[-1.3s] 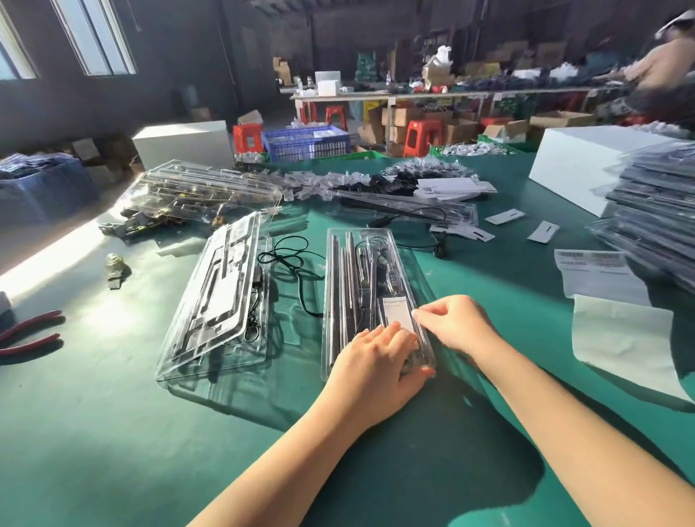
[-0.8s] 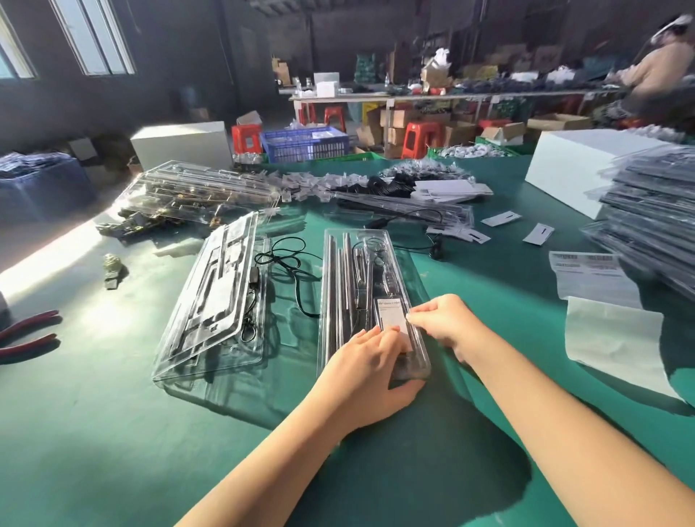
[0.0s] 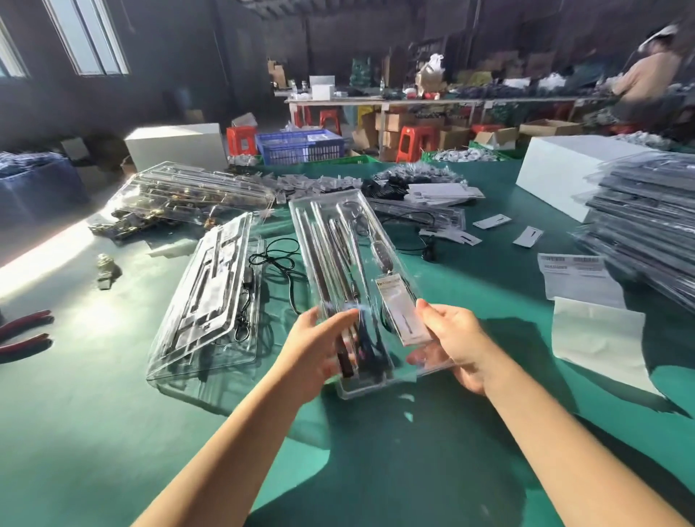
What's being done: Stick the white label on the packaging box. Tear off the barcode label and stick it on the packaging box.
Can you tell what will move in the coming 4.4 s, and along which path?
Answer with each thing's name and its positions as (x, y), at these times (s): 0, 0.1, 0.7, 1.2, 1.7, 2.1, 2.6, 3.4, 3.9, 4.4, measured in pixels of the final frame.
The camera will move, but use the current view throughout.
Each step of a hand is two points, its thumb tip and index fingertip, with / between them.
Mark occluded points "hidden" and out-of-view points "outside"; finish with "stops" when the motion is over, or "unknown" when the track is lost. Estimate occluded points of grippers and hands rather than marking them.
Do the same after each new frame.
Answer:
clear plastic blister pack with black rods and white label: (361, 285) (348, 285) (315, 269) (318, 271) (397, 326) (466, 195) (413, 329) (417, 335) (507, 323) (507, 323)
white barcode label backing sheet: (592, 321) (592, 321) (592, 321) (592, 321) (592, 321) (592, 321) (592, 321) (569, 289) (420, 284) (426, 348)
left hand: (362, 312)/(342, 309) (368, 317)/(361, 319) (349, 308)/(340, 302) (352, 308)/(343, 303) (366, 314)/(389, 331) (345, 321)/(355, 309) (409, 368)/(418, 330) (395, 331)/(415, 306) (393, 283)/(370, 224) (457, 304)/(451, 295)
right hand: (412, 303)/(402, 312) (409, 303)/(402, 309) (404, 333)/(405, 327) (404, 338)/(407, 328) (442, 312)/(432, 329) (502, 185)/(502, 188) (469, 351)/(444, 346) (580, 225)/(581, 226) (424, 306)/(430, 290) (435, 317)/(432, 313)

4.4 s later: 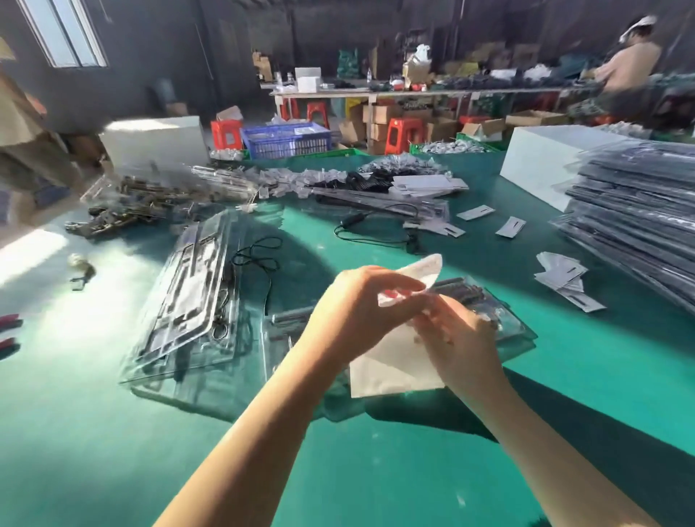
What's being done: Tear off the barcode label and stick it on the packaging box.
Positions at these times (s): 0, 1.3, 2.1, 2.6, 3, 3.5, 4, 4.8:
clear plastic blister pack with black rods and white label: (483, 315) (483, 315) (483, 315) (382, 333) (389, 316) (392, 320) (392, 320) (397, 320)
white barcode label backing sheet: (396, 342) (400, 307) (602, 334) stops
small barcode sticker: hidden (360, 260) (378, 273) (389, 280) (338, 319) (327, 331) (328, 332) (325, 348)
left hand: (430, 296)/(425, 287) (350, 259)/(357, 269) (371, 277)/(360, 283) (349, 388)/(349, 350) (334, 356)/(348, 341) (317, 334)/(309, 331) (309, 333)/(306, 347) (320, 364)/(314, 327)
right hand: (410, 310)/(408, 306) (429, 301)/(425, 294) (369, 262)/(369, 280) (409, 281)/(408, 290) (351, 315)/(356, 327) (336, 331)/(340, 335) (341, 326)/(344, 335) (334, 360)/(330, 327)

